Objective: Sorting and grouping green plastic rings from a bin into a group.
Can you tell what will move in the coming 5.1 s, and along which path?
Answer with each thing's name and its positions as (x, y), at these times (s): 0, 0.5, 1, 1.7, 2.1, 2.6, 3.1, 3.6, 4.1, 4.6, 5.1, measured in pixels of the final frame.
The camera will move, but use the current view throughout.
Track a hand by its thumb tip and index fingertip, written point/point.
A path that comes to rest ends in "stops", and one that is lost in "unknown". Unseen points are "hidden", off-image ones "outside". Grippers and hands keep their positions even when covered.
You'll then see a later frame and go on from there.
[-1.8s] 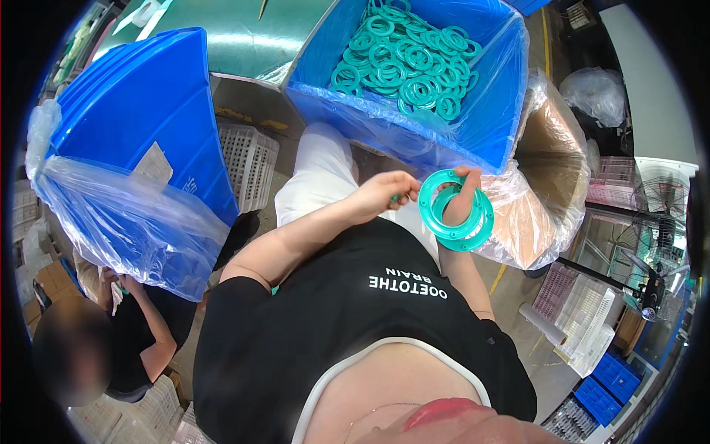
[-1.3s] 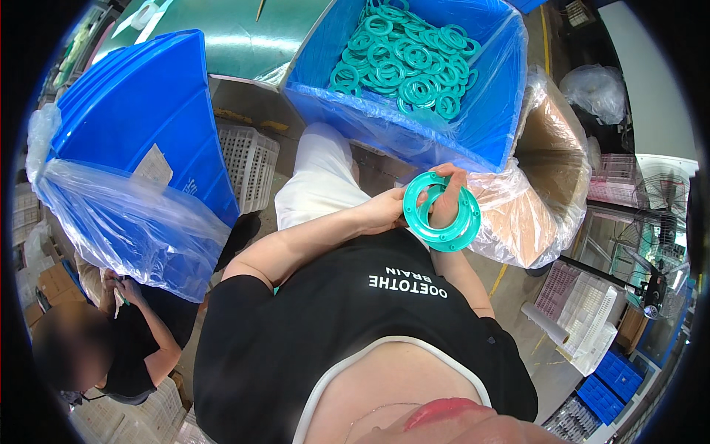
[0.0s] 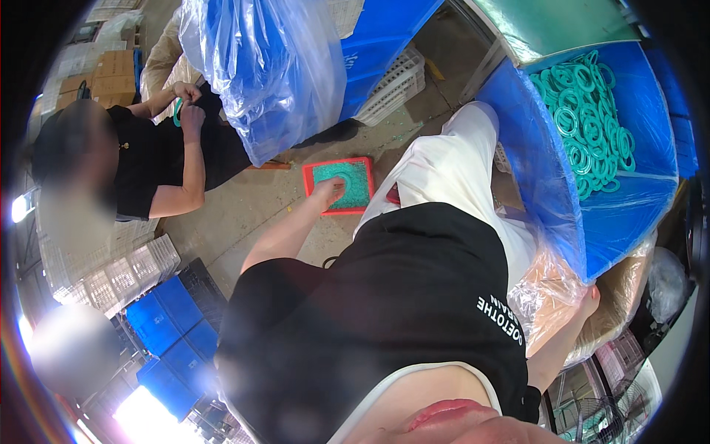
bunch of green plastic rings: hidden hidden hidden (567, 154) (559, 149) (566, 188) (563, 163) (551, 162) (605, 162) (632, 241) (625, 275)
green plastic ring: hidden hidden hidden hidden hidden hidden hidden hidden hidden (614, 203) (585, 210)
left hand: (336, 175)/(341, 180) (409, 124)/(422, 122) (554, 45)/(581, 27) (562, 32)/(594, 30) (564, 34)/(596, 33) unknown
right hand: (591, 285)/(592, 286) (588, 281)/(592, 278) (593, 271)/(603, 267) (555, 164)/(569, 160) (548, 153)/(557, 151) (552, 185)/(563, 188) (548, 166)/(557, 168) (539, 169)/(547, 162) (613, 166)/(606, 161) (639, 273)/(639, 253) (632, 329)/(637, 303)

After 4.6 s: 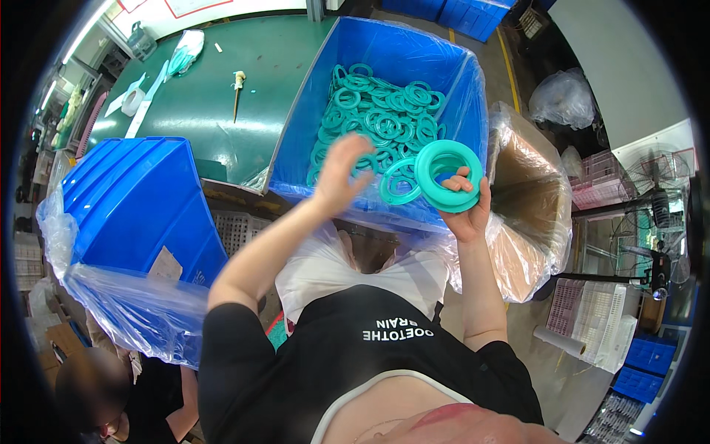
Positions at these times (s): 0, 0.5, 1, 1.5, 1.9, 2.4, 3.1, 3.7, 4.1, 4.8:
bunch of green plastic rings: (448, 175) (424, 239) (446, 254) (408, 262) (415, 247) (403, 257) (490, 239) (404, 263) (403, 258) (405, 254)
green plastic ring: (403, 182) (349, 250) (364, 254) (352, 221) (355, 230) (377, 277) (527, 219) hidden hidden hidden
left hand: (362, 172)/(364, 147) (329, 247)/(335, 220) (334, 250)/(350, 244) (343, 237)/(341, 228) (360, 260)/(356, 252) (360, 257)/(377, 269) (350, 244)/(360, 255) (371, 257)/(377, 269) (373, 266)/(378, 270) (369, 260)/(374, 268)
right hand: (483, 178)/(464, 170) (491, 245)/(460, 235) (508, 288)/(478, 261) (436, 293)/(428, 277) (418, 256)/(417, 245) (403, 276)/(402, 252) (511, 241)/(497, 241) (390, 296)/(399, 276) (424, 257)/(420, 244) (405, 271)/(409, 261)

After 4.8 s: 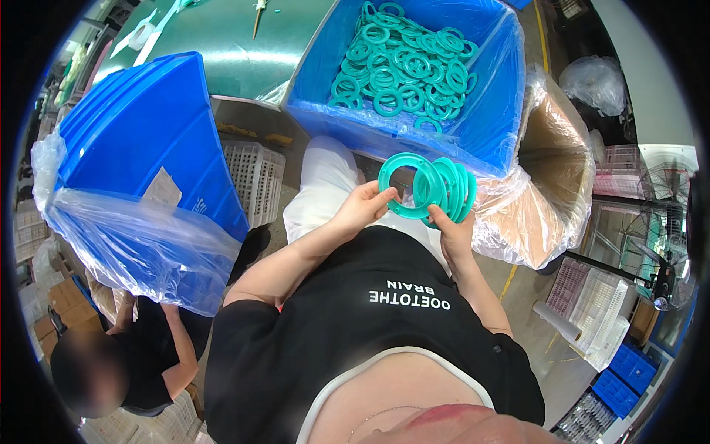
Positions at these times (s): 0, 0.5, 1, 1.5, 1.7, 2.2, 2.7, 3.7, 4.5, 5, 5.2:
bunch of green plastic rings: (435, 189) (491, 181) (427, 194) (438, 191) (432, 187) (438, 188) (529, 184) (442, 199) (517, 194) (427, 202) (467, 193)
left hand: (395, 190)/(399, 200) (410, 206)/(425, 209) (406, 191)/(410, 200) (395, 192)/(401, 196) (397, 196)/(405, 197) (398, 198)/(405, 202) (407, 202)/(415, 208) (408, 200)/(416, 206) (396, 183)/(407, 183) (406, 185)/(415, 201) (404, 190)/(412, 199)
right hand: (433, 207)/(438, 197) (505, 191)/(502, 185) (411, 225)/(420, 208) (449, 193)/(450, 185) (439, 192)/(439, 183) (431, 202)/(435, 199) (546, 189)/(536, 185) (455, 198)/(446, 196) (537, 200)/(525, 194) (425, 225)/(429, 218) (451, 208)/(450, 205)

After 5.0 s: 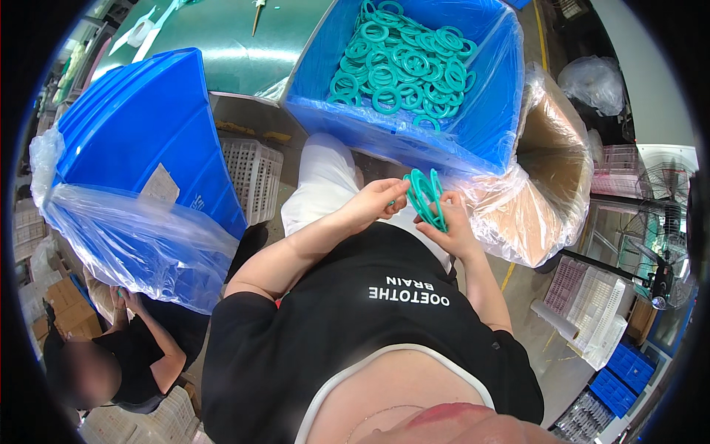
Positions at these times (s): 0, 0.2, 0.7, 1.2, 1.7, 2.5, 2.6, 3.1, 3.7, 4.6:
bunch of green plastic rings: (426, 199) (465, 189) (437, 198) (441, 198) (451, 192) (507, 185) (494, 187) (439, 191) (511, 191) (441, 192)
green plastic ring: hidden hidden hidden hidden hidden (427, 186) (422, 171) (411, 212) (554, 169) hidden
left hand: (405, 182)/(414, 198) (403, 187)/(410, 196) (400, 176)/(410, 197) (401, 171)/(396, 176) (400, 189)/(406, 195) (405, 192)/(408, 192) (406, 191)/(410, 191) (407, 178)/(411, 199) (386, 155)/(394, 165) (408, 186)/(413, 191)
right hand: (423, 222)/(427, 215) (449, 204)/(449, 201) (442, 202)/(441, 196) (452, 201)/(451, 195) (471, 200)/(449, 204) (519, 189)/(508, 192) (499, 186)/(491, 190) (434, 205)/(431, 208) (529, 191)/(513, 183) (464, 189)/(448, 190)

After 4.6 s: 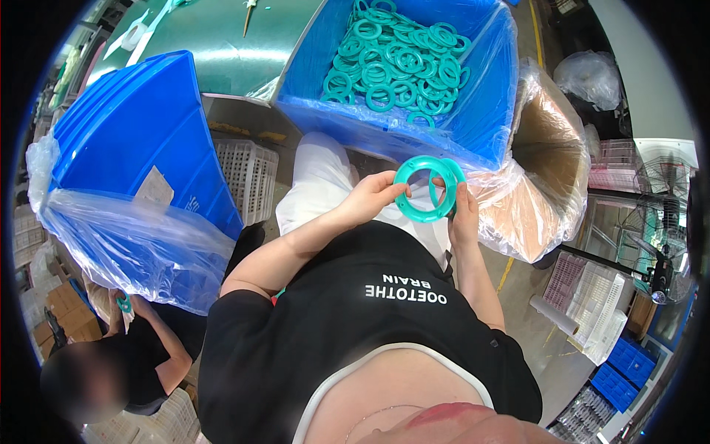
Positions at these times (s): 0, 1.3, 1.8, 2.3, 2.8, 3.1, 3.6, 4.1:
bunch of green plastic rings: (435, 188) (515, 172) (424, 170) (411, 212) (410, 221) (516, 170) hidden hidden
left hand: (401, 183)/(406, 188) (401, 193)/(413, 195) (402, 177)/(410, 183) (404, 176)/(411, 196) (401, 190)/(396, 191) (292, 177)/(301, 185) (260, 237)/(256, 233) (311, 49)/(301, 19)
right hand: (458, 185)/(441, 186) (535, 181)/(513, 174) (434, 196)/(447, 173) (422, 198)/(418, 201) (413, 201)/(410, 203) (521, 178)/(518, 166) (541, 140)/(533, 131) (450, 104)/(446, 107)

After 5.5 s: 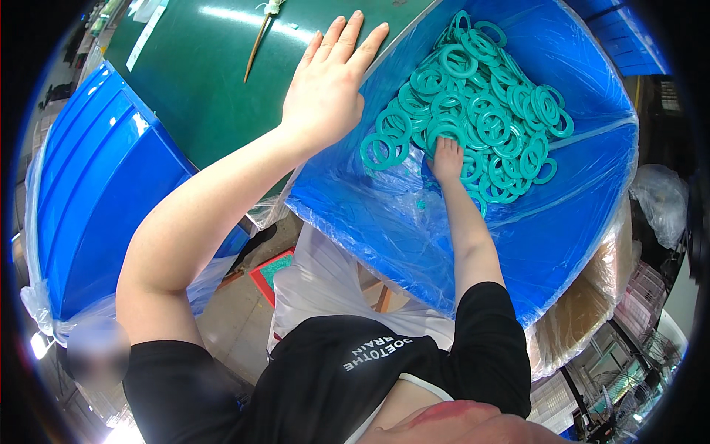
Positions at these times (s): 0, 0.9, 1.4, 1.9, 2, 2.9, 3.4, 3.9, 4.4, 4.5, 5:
bunch of green plastic rings: (445, 134) (429, 143) (384, 162) (376, 146) (393, 132) (423, 143) (433, 140) (476, 175) (446, 349) (431, 355) (388, 363)
right hand: (433, 158)/(441, 143) (416, 159)/(425, 156) (388, 178)/(387, 167) (382, 162)/(378, 154) (389, 149)/(387, 141) (421, 155)/(422, 149) (426, 156)/(430, 148) (487, 189)/(486, 181) (465, 343)/(467, 323) (448, 350)/(450, 332) (395, 366)/(403, 355)

